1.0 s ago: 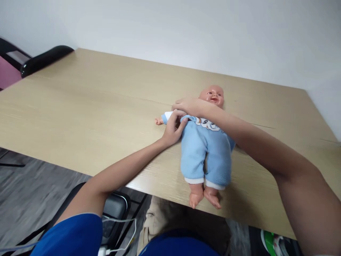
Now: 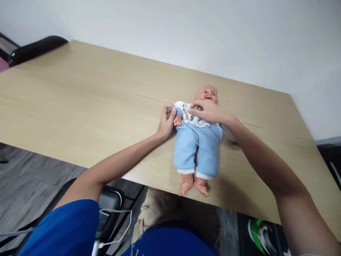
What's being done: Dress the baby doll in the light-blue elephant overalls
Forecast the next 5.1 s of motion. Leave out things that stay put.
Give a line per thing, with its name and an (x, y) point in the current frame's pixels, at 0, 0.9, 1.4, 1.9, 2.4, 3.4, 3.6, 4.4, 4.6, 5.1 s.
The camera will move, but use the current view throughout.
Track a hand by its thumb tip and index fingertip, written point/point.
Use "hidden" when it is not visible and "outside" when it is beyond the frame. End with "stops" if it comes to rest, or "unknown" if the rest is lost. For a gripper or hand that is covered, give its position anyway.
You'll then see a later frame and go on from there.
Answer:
left hand: (176, 108)/(174, 110) (188, 103)/(183, 104) (194, 94)/(191, 98) (190, 104)/(186, 105) (189, 108)/(188, 107) (180, 128)/(177, 121) (177, 124)/(177, 119) (220, 120)/(219, 117) (225, 121)/(222, 121) (225, 129)/(225, 126)
right hand: (184, 110)/(190, 113) (192, 107)/(199, 112) (195, 105)/(200, 111) (196, 103)/(202, 110) (196, 103)/(203, 110) (203, 118)/(209, 119) (203, 118)/(209, 119) (233, 143)/(238, 135) (240, 132)/(245, 125) (221, 125)/(219, 119)

